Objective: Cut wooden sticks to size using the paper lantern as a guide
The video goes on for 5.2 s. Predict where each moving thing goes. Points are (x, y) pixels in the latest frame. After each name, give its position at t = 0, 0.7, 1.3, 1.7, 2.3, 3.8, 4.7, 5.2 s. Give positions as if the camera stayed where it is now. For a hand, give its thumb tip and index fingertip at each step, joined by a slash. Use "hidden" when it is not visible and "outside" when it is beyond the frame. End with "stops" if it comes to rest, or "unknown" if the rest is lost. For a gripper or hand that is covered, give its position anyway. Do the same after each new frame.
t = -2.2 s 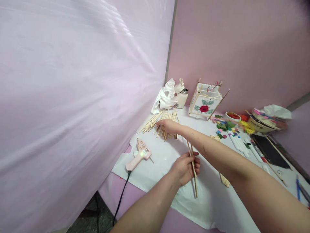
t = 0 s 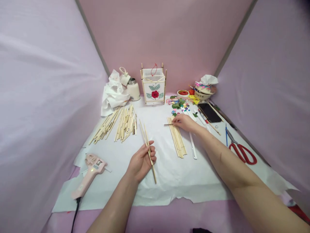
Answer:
bundle of long wooden sticks: (149, 153) (150, 151) (149, 152) (149, 152) (154, 139) (138, 145) (140, 142) (146, 135)
short wooden stick: (170, 125) (171, 124) (160, 122) (149, 127) stops
short wooden stick: hidden hidden (158, 127) hidden hidden hidden (139, 109) (158, 148)
left hand: (151, 147)/(153, 142) (152, 147)/(153, 142) (151, 148)/(153, 142) (152, 149)/(153, 141) (155, 154)/(160, 153) (141, 144)/(144, 143) (146, 146)/(143, 138) (147, 148)/(144, 137)
right hand: (174, 123)/(173, 123) (181, 122)/(179, 121) (169, 124)/(167, 126) (148, 132)/(145, 133) (147, 145)/(145, 143) (144, 118)/(144, 119) (144, 111)/(143, 111) (158, 139)/(161, 144)

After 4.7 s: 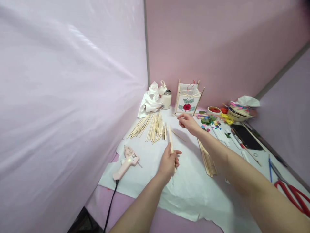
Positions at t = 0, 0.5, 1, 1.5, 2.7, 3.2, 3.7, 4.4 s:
bundle of long wooden sticks: (171, 146) (177, 141) (180, 140) (196, 152) (193, 157) (192, 159) (193, 158) (175, 135)
short wooden stick: (176, 116) (199, 156) (199, 155) stops
left hand: (177, 152)/(173, 143) (178, 154)/(175, 142) (180, 153)/(176, 144) (187, 158)/(186, 152) (160, 125)/(159, 125) unknown
right hand: (179, 120)/(177, 119) (194, 148)/(194, 154) (189, 150)/(185, 144) (196, 146)/(194, 151) (192, 151)/(194, 158) (191, 152)/(193, 159) (191, 152)/(192, 158) (174, 125)/(175, 130)

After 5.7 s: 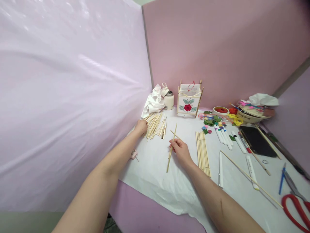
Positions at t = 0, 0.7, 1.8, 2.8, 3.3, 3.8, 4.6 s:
bundle of long wooden sticks: (171, 149) (170, 148) (160, 162) (159, 160) (157, 162) (158, 160) (176, 133)
long wooden stick: hidden hidden hidden hidden hidden (149, 128) (167, 137)
right hand: (171, 140)/(169, 143) (172, 140)/(171, 143) (161, 149)/(163, 152) (158, 151)/(159, 156) (157, 152)/(158, 157) (156, 152)/(158, 156) (174, 139)/(172, 141)

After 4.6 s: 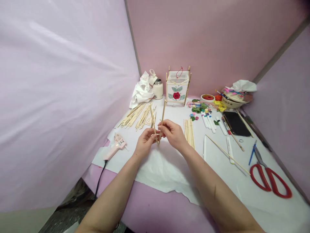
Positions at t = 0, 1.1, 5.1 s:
bundle of long wooden sticks: (162, 120) (162, 130) (159, 135)
left hand: (158, 134)/(157, 132) (162, 144)/(165, 142) (168, 143)/(168, 140)
right hand: (160, 127)/(159, 129) (160, 135)/(159, 138) outside

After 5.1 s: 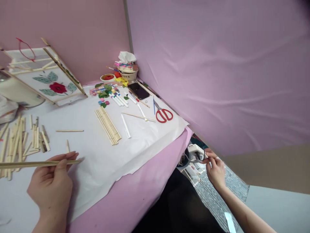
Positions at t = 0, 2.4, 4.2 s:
bundle of long wooden sticks: (36, 164) (37, 153) (59, 152)
left hand: (68, 158)/(69, 154) (64, 163)/(71, 158) outside

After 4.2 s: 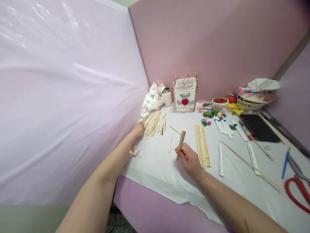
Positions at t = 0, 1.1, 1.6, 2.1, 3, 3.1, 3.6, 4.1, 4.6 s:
bundle of long wooden sticks: (181, 144) (180, 145) (180, 143) (178, 141) (172, 139) (173, 140) (174, 140) (174, 139) (177, 141)

